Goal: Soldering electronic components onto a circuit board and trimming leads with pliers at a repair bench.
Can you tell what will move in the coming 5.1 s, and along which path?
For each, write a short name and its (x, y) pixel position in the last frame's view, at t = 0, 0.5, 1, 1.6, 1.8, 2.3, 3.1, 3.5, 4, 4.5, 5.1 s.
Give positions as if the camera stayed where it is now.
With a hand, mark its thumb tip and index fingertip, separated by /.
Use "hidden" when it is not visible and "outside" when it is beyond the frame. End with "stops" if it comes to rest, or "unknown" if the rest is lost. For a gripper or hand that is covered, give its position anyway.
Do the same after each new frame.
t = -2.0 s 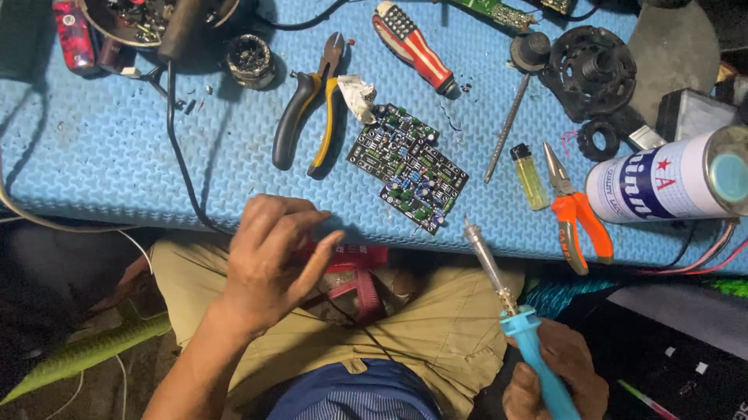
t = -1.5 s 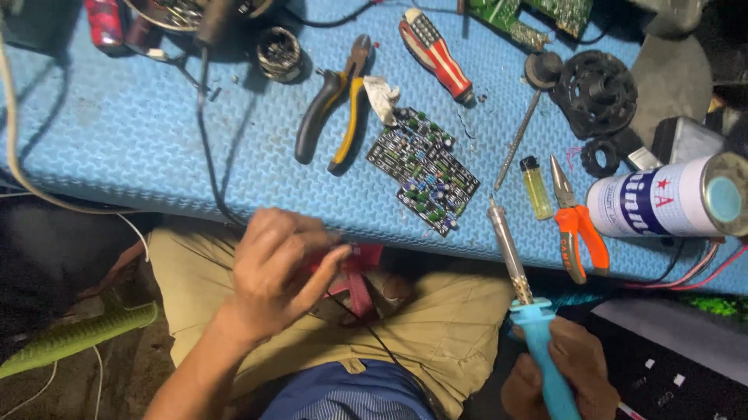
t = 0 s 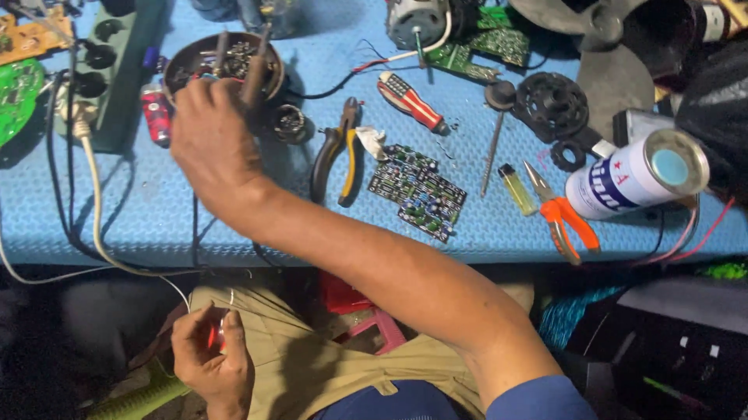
blue-handled soldering iron: (219, 70) (208, 96) stops
red solder wire spool: (215, 336) (307, 275) (319, 217) (312, 217) (310, 217) (308, 208) stops
yellow and black cutting pliers: (341, 145) (341, 145) (343, 143) (403, 119) (479, 151) (517, 288) (471, 317) (522, 276) (560, 244) (521, 236) (514, 263)
black populated circuit board: (432, 207) (432, 207) (432, 207) (432, 207) (432, 207) (432, 207) (436, 210) (461, 189) (472, 236) (432, 264) (415, 253)
left hand: (228, 314)/(206, 310) (319, 276)/(316, 250) (336, 215)/(324, 191) (316, 220)/(315, 194) (317, 229)/(311, 194) (401, 263)/(436, 211) (421, 241)/(461, 197) (463, 227)/(487, 165) (492, 281)/(456, 198) (457, 270)/(434, 228) (430, 246)/(406, 213)
right hand: (188, 130)/(187, 107) (389, 312)/(367, 304) (352, 168)/(356, 149) (400, 134)/(394, 102) (476, 171)/(453, 139) (511, 308)/(504, 280) (468, 331)/(459, 311) (494, 293)/(510, 270) (509, 261)/(537, 248) (484, 263)/(513, 243) (499, 278)/(512, 260)

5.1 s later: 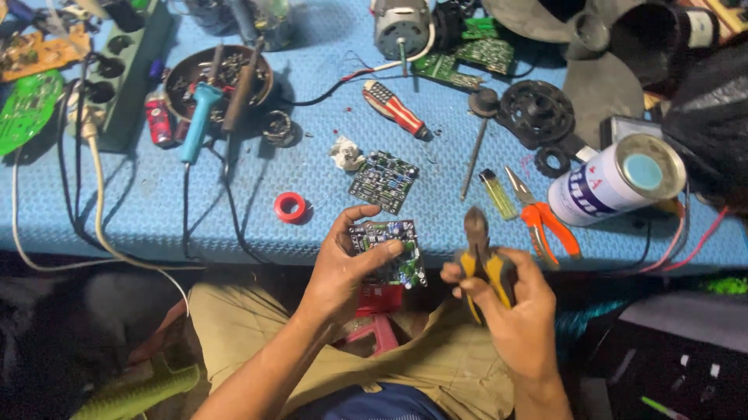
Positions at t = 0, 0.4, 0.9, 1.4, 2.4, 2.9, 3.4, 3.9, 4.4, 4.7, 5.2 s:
yellow and black cutting pliers: (482, 264) (470, 280) (470, 278) (462, 268) (479, 248) (479, 258) (482, 258) (481, 261) (482, 265) (486, 264) (478, 265)
black populated circuit board: (388, 252) (394, 234) (397, 236) (396, 241) (399, 248) (397, 254) (397, 253) (397, 253) (398, 256) (403, 249) (406, 247)
left hand: (398, 244)/(380, 213) (396, 231)/(383, 197) (391, 229)/(386, 196) (394, 232)/(399, 209) (389, 227)/(401, 217) (388, 230)/(402, 223) (390, 231)/(405, 227) (395, 233)/(410, 230) (399, 240)/(412, 235) (402, 239)/(416, 209) (406, 243)/(407, 211)
right hand: (466, 278)/(480, 261) (445, 320)/(469, 265) (460, 317)/(462, 254) (455, 282)/(476, 272) (479, 269)/(488, 253) (492, 270)/(492, 256) (499, 270)/(496, 254) (502, 264)/(501, 261) (500, 263)/(499, 267) (493, 282)/(504, 266) (472, 277)/(475, 267)

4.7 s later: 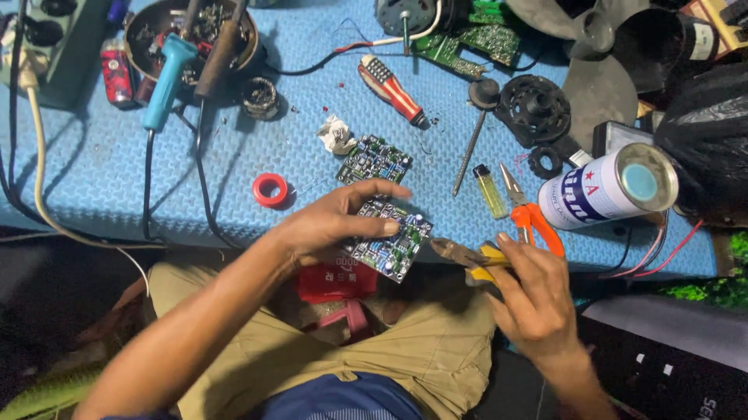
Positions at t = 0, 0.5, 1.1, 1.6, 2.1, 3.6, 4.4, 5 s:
yellow and black cutting pliers: (478, 261) (470, 263) (465, 258) (467, 256) (469, 250) (474, 249) (471, 246) (467, 247)
black populated circuit board: (389, 239) (396, 236) (401, 238) (405, 241) (402, 242) (399, 243) (408, 231) (404, 229)
left hand: (395, 231)/(410, 200) (398, 236)/(401, 201) (406, 239)/(405, 206) (409, 242)/(408, 211) (410, 238)/(411, 210) (409, 235)/(417, 206) (413, 225)/(420, 209) (410, 220)/(418, 204)
right hand: (484, 281)/(496, 265) (463, 275)/(466, 264) (461, 268)/(464, 262) (465, 268)/(469, 262) (466, 267)/(474, 258) (470, 268)/(477, 263) (474, 264)/(477, 250) (466, 259)/(461, 250)

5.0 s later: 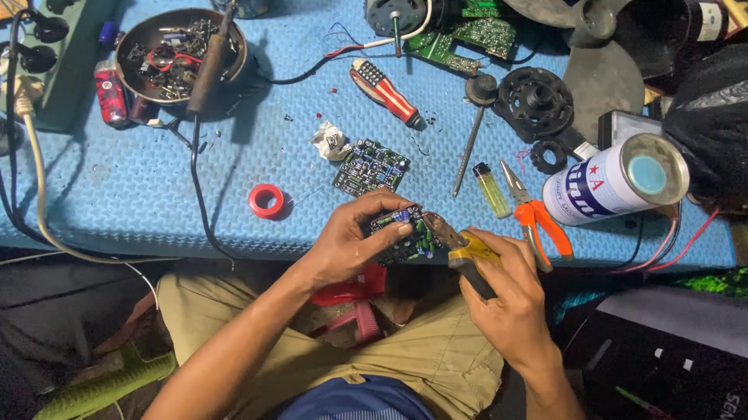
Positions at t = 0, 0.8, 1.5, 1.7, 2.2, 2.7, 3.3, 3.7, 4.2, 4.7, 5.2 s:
yellow and black cutting pliers: (467, 251) (471, 240) (466, 242) (466, 244) (473, 244) (462, 249) (461, 248) (458, 246) (453, 245) (452, 234) (452, 233)
black populated circuit board: (401, 236) (394, 244) (376, 252) (372, 254) (393, 231) (401, 232) stops
left hand: (407, 226)/(414, 209) (408, 231)/(418, 216) (403, 235)/(412, 219) (404, 234)/(413, 217) (402, 221)/(413, 201) (410, 221)/(417, 202) (410, 223)/(414, 207) (410, 221)/(412, 207) (413, 207)/(418, 197) (419, 199)/(413, 189) (424, 199)/(417, 187)
right hand: (467, 263)/(461, 254) (474, 247)/(471, 242) (477, 243)/(478, 244) (479, 244)/(485, 252) (468, 258)/(476, 247) (447, 263)/(455, 249) (448, 261)/(455, 253) (441, 257)/(455, 253) (443, 259)/(451, 250) (450, 252)/(471, 270) (450, 256)/(467, 266)

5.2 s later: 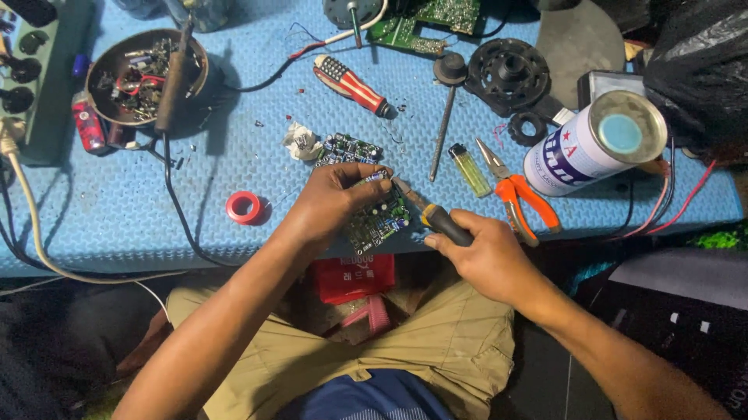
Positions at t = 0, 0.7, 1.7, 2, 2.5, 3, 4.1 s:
black populated circuit board: (376, 216) (378, 233) (384, 224) (381, 223) (382, 226) (378, 221) (387, 224)
left hand: (396, 186)/(392, 174) (385, 206)/(392, 184) (390, 197)/(393, 182) (390, 200)/(393, 183) (389, 200)/(391, 186) (387, 203)/(383, 184) (392, 199)/(390, 185)
right hand: (434, 239)/(451, 247) (439, 243)/(453, 228) (439, 247)/(440, 241) (438, 244)/(437, 207) (431, 244)/(435, 214) (427, 233)/(430, 225) (429, 240)/(428, 190)

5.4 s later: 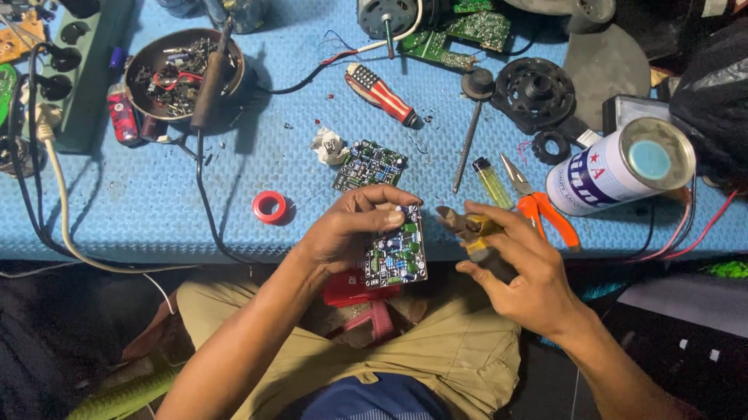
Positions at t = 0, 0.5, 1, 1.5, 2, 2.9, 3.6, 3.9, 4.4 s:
yellow and black cutting pliers: (477, 237) (470, 237) (473, 248) (490, 241) (475, 197) (461, 189) (450, 179) (447, 175) (458, 175)
black populated circuit board: (394, 246) (397, 254) (391, 263) (394, 264) (382, 226) stops
left hand: (398, 219)/(409, 201) (405, 231)/(418, 212) (408, 239)/(422, 224) (412, 241)/(427, 223) (403, 211)/(403, 190) (371, 238)/(377, 232) (354, 273)/(362, 259) (346, 279)/(351, 269) (349, 276)/(353, 254)
right hand: (454, 262)/(467, 249) (475, 246)/(476, 243) (499, 244)/(497, 256) (487, 237)/(497, 247) (458, 214)/(489, 219) (451, 207)/(454, 207) (447, 206)/(444, 202) (436, 208)/(433, 169) (467, 211)/(437, 203)

